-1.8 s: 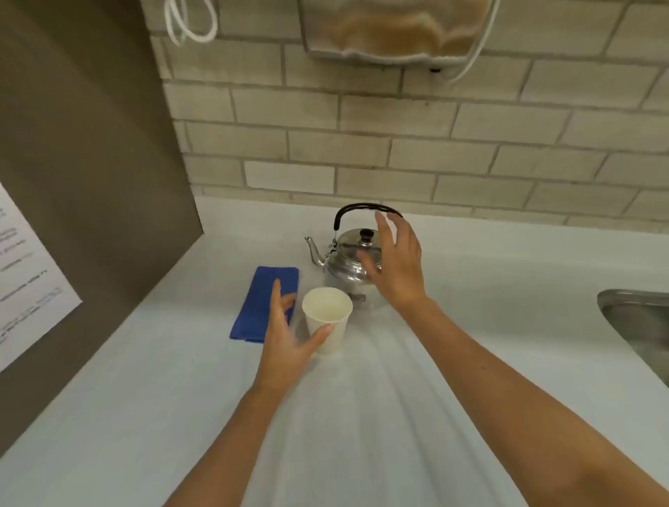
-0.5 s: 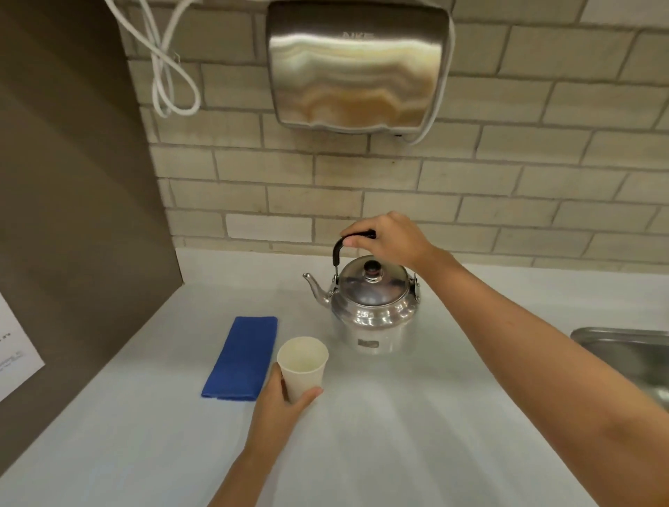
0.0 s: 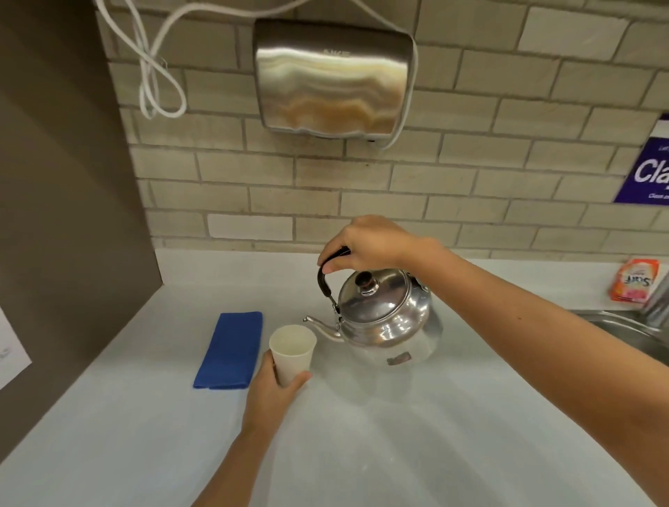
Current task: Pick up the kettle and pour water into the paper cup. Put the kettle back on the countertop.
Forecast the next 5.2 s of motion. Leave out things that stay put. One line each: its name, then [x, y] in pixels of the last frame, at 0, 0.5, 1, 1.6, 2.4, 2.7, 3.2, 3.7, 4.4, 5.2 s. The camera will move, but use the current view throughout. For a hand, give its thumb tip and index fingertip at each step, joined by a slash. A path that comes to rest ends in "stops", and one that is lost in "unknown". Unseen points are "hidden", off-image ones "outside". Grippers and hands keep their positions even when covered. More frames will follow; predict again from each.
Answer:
silver kettle with black handle: [383, 312] [389, 311] [387, 311] [386, 306] [387, 306] [385, 306] [383, 307] [383, 306] [361, 295] [319, 307]
right hand: [322, 268]/[318, 260] [306, 280]/[303, 274] [302, 284]/[299, 278] [299, 282]/[298, 274] [296, 286]/[295, 278] [293, 287]/[293, 281] [292, 288]/[290, 281] [292, 287]/[291, 280] [333, 232]/[329, 229] [299, 256]/[297, 255]

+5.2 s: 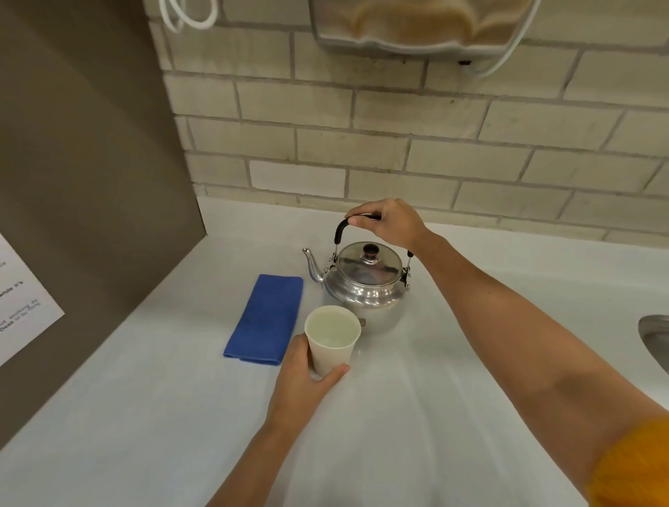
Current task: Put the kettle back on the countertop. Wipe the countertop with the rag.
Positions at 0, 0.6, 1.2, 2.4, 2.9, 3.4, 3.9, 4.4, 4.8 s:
folded blue rag: [266, 319] [266, 319] [256, 332] [404, 490] [473, 427] [456, 387] [435, 424] [374, 482] [222, 395]
left hand: [350, 366]/[322, 330] [272, 356]/[281, 318] [271, 316]/[277, 294] [406, 448]/[377, 407] [478, 396]/[460, 360] [462, 362]/[445, 333] [443, 393]/[420, 358] [383, 438]/[356, 399] [236, 366]/[219, 340]
right hand: [349, 220]/[346, 218] [388, 322]/[378, 300] [409, 374]/[417, 341] [503, 399]/[497, 365] [538, 386]/[533, 355] [522, 386]/[514, 357] [477, 396]/[471, 368] [423, 405]/[417, 375] [405, 377]/[402, 356]

